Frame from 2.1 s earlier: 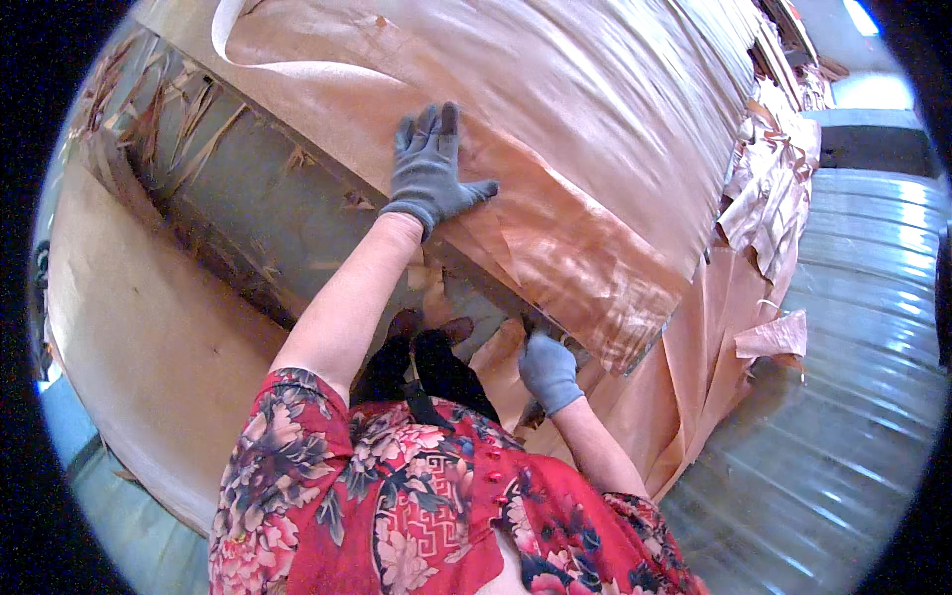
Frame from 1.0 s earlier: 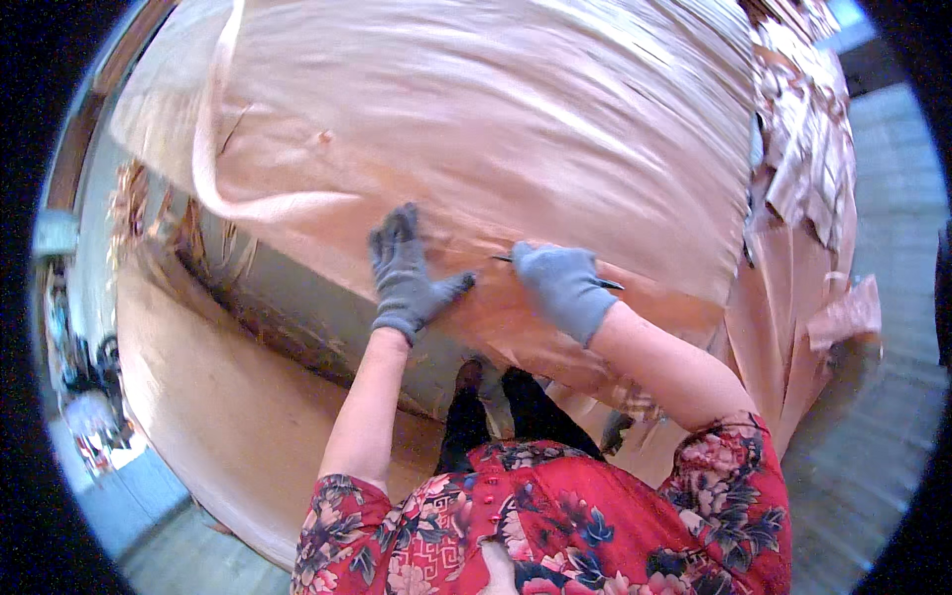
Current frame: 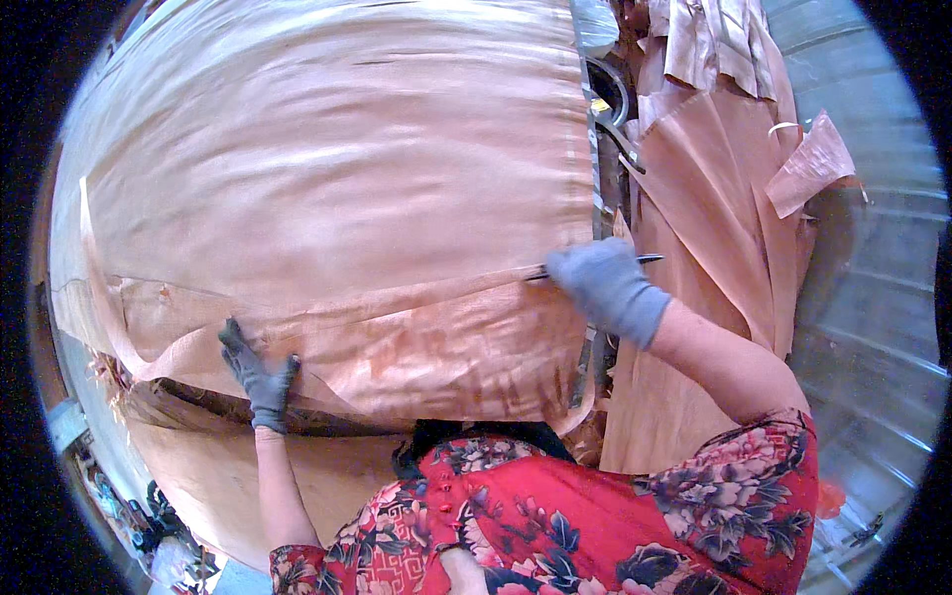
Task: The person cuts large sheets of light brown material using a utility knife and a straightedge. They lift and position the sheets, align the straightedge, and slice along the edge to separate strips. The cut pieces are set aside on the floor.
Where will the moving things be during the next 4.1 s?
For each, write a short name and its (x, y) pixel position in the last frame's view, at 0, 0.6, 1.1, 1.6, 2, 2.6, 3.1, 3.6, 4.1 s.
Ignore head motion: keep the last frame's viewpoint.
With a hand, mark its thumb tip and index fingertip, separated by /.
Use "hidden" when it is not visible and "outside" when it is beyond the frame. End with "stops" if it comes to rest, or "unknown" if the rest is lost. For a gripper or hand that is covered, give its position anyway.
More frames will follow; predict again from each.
black utility knife: (592, 268) (470, 299) (429, 295) (438, 291) (422, 297) (398, 302) (459, 386) (439, 387) (444, 384)
long curled veneer strip: (146, 372) (146, 372) (161, 384) (154, 434) hidden hidden hidden hidden hidden
left hand: (295, 354)/(230, 325) (310, 335)/(241, 307) (221, 347)/(181, 314) (178, 486)/(182, 486) (306, 486)/(299, 482) (367, 348)/(329, 311) (374, 346)/(347, 307) (382, 347)/(352, 308) (383, 343)/(356, 305)
right hand: (568, 271)/(569, 272) (479, 300)/(478, 298) (430, 296)/(426, 293) (441, 296)/(438, 296) (429, 304)/(419, 295) (402, 306)/(399, 302) (475, 396)/(476, 383) (444, 394)/(446, 387) (452, 393)/(449, 384)

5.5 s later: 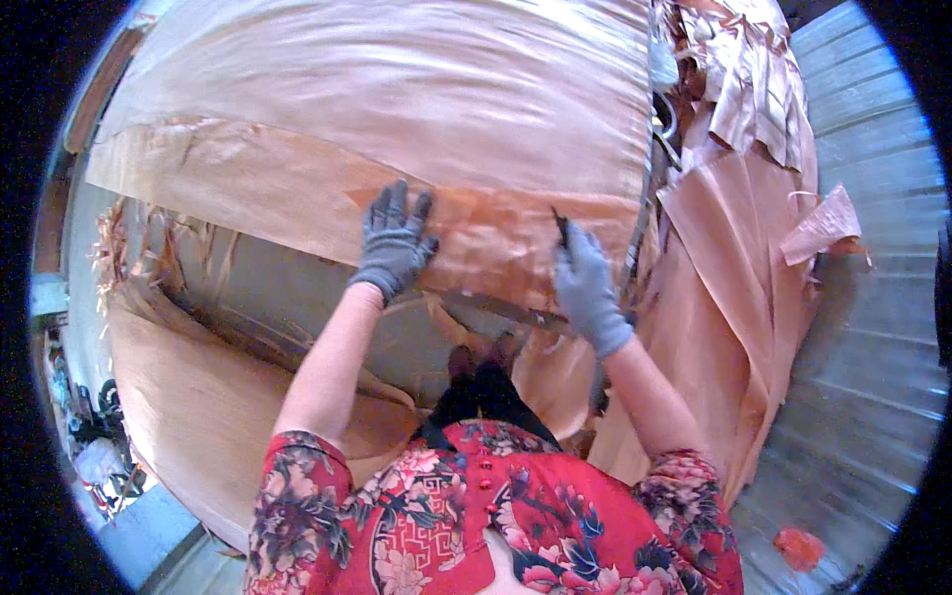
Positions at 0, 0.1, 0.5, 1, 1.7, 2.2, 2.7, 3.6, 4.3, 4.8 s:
black utility knife: (562, 229) (509, 195) (505, 205) (511, 218) stops
white paper tape strip: hidden hidden hidden hidden hidden hidden hidden hidden (716, 65) (699, 84)
left hand: (434, 236)/(426, 192) (431, 237)/(424, 193) (430, 235)/(425, 189) (394, 238)/(393, 189) (354, 260)/(351, 203) (388, 253)/(375, 197) (427, 285)/(371, 233) (679, 123)/(657, 81) (693, 86)/(690, 86) (699, 85)/(696, 85)
right hand: (564, 251)/(563, 223) (513, 220)/(515, 188) (513, 282)/(529, 243) (619, 305)/(653, 286) (704, 294)/(704, 298) (678, 320)/(677, 324) (692, 121)/(691, 119) (665, 47)/(661, 43) (739, 50)/(735, 45) (700, 86)/(701, 89)

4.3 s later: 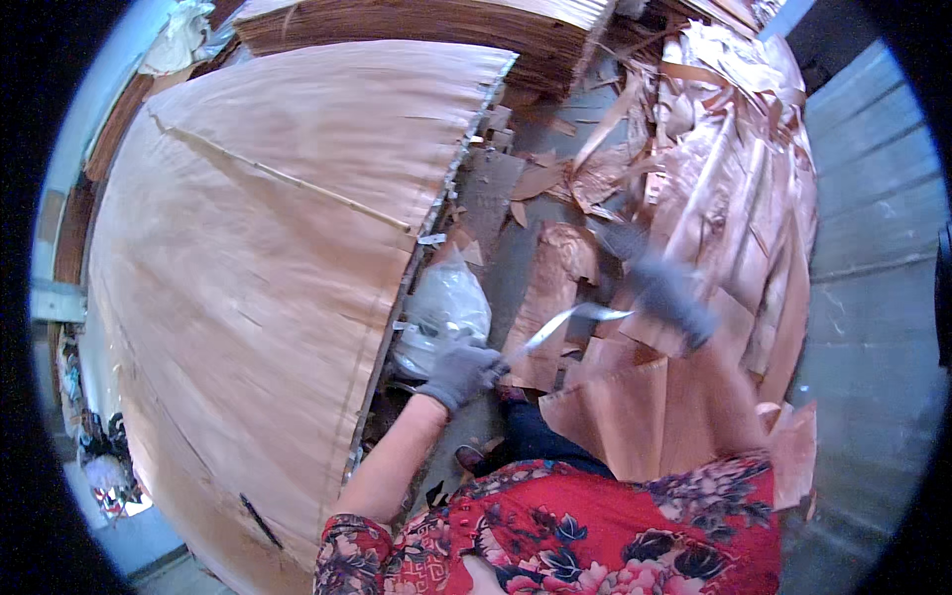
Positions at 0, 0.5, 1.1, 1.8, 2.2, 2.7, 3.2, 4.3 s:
white paper tape strip: (562, 318) (510, 366) (452, 468) (396, 384) (406, 399) (429, 383) (409, 515) (343, 567)
left hand: (499, 371)/(499, 366) (487, 388)/(482, 388) (446, 510)/(439, 500) (394, 439)/(402, 443) (389, 431)/(395, 431) (390, 413)/(391, 406) outside outside
right hand: (634, 269)/(631, 254) (533, 349)/(532, 358) (460, 505)/(418, 475) (476, 345)/(466, 333) (421, 461)/(409, 456) (415, 433)/(407, 429) (412, 446)/(397, 432) (361, 522)/(363, 516)

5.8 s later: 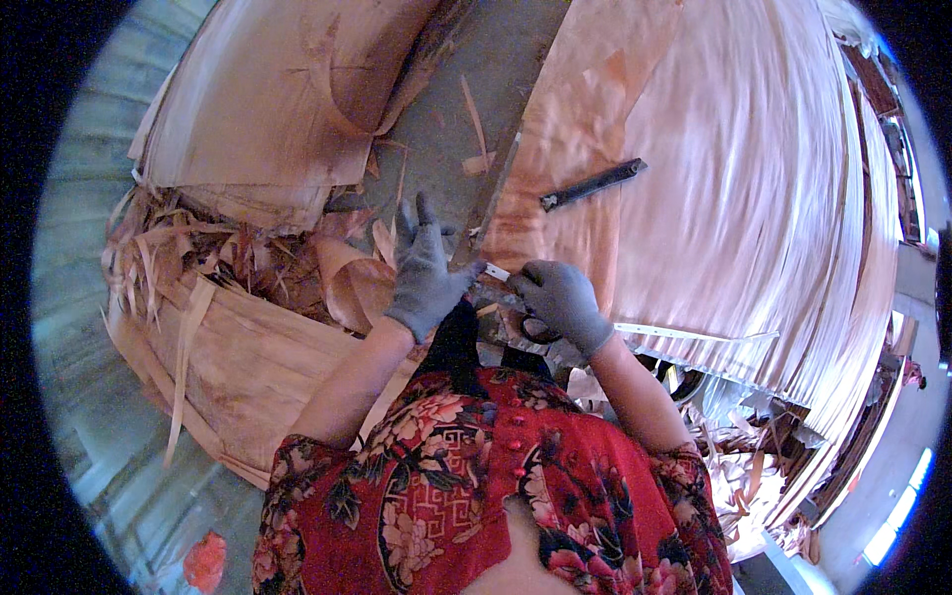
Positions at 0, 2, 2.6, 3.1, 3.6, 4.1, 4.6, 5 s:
white paper tape strip: (625, 327) (626, 340) (704, 360) (681, 330) (680, 267) (706, 271) (697, 200) (700, 197)
left hand: (480, 257)/(419, 191) (633, 284)/(638, 226) (571, 294)/(585, 238) (411, 238)/(417, 201) (398, 134)/(420, 89) (526, 94)/(571, 57) (579, 110)/(619, 72) (579, 127)/(626, 91)
right hand: (517, 283)/(527, 287) (628, 358)/(630, 356) (654, 338)/(647, 335) (649, 242)/(638, 247) (684, 252)/(671, 257) (685, 204)/(669, 211) (628, 120)/(635, 140) (630, 124)/(635, 143)

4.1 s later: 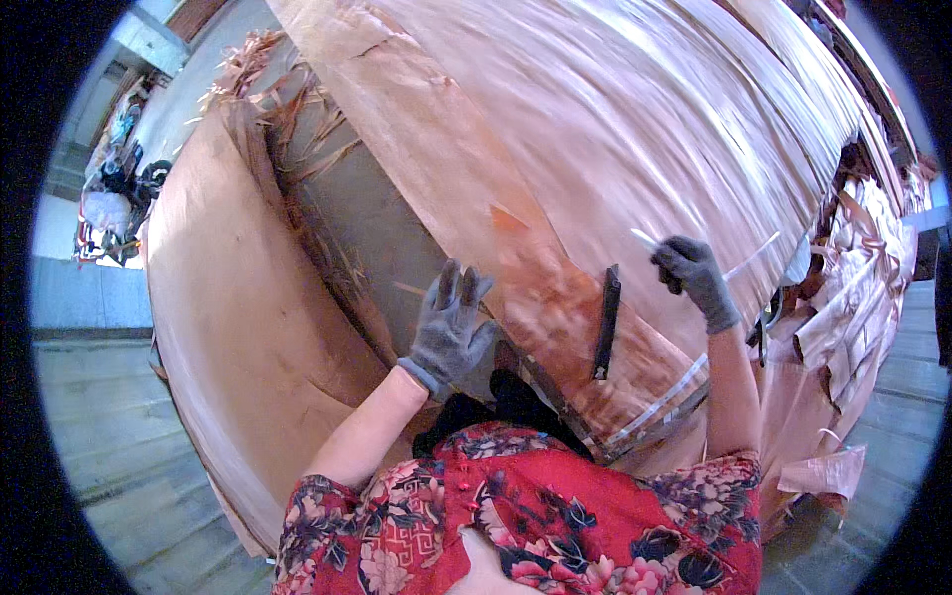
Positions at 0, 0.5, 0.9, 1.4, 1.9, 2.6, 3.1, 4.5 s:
white paper tape strip: (721, 274) (662, 231) (664, 230) (663, 234) (680, 223) (637, 219) (617, 209) (635, 284)
left hand: (490, 325)/(481, 272) (530, 288)/(516, 230) (540, 290)/(535, 232) (540, 286)/(539, 232) (593, 209)/(597, 161) (496, 187)/(473, 151) (511, 223)/(457, 166) (548, 184)/(530, 134)
right hand: (661, 249)/(657, 264) (558, 240)/(576, 241) (561, 239)/(579, 242) (564, 241)/(586, 245) (595, 239)/(605, 239) (545, 231)/(553, 233) (517, 215)/(543, 219) (536, 277)/(548, 280)

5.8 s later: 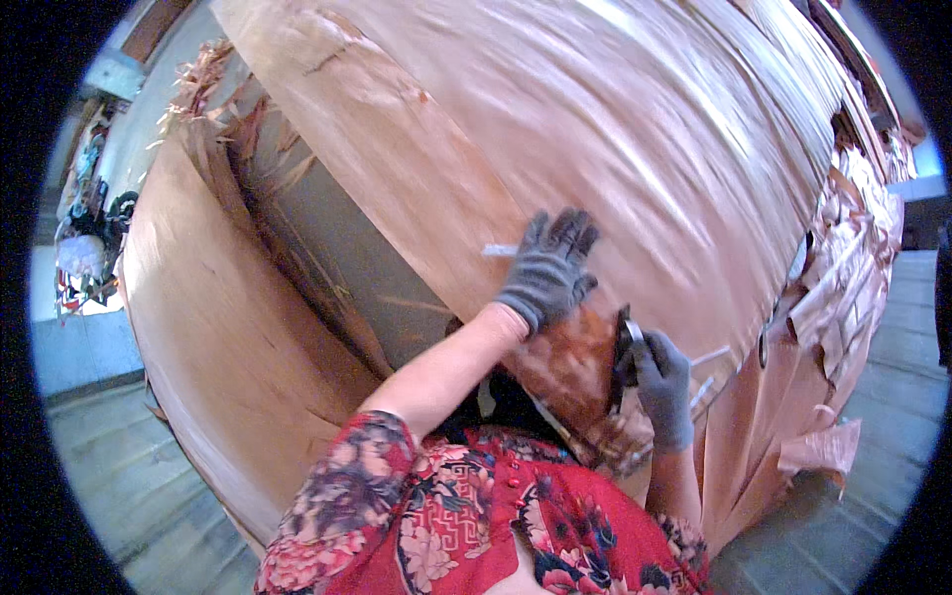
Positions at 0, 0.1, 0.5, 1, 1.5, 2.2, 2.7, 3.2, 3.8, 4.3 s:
white paper tape strip: (696, 361) (711, 360) (696, 336) (554, 138) (547, 110) (436, 106) (372, 78) (373, 68) (371, 51) (387, 46)
left hand: (590, 281)/(588, 226) (596, 281)/(596, 225) (473, 193)/(457, 142) (436, 138)/(429, 92) (432, 128)/(430, 85) (459, 80)/(451, 45) (333, 85)/(329, 53) (344, 75)/(346, 41) (364, 58)/(338, 22) (373, 43)/(350, 5)
right hand: (637, 345)/(632, 341) (652, 344)/(644, 344) (628, 267)/(618, 275) (471, 120)/(477, 131) (465, 108)/(494, 120) (440, 109)/(441, 114) (377, 74)/(376, 84) (379, 63)/(383, 71) (379, 50)/(392, 54) (411, 50)/(431, 54)

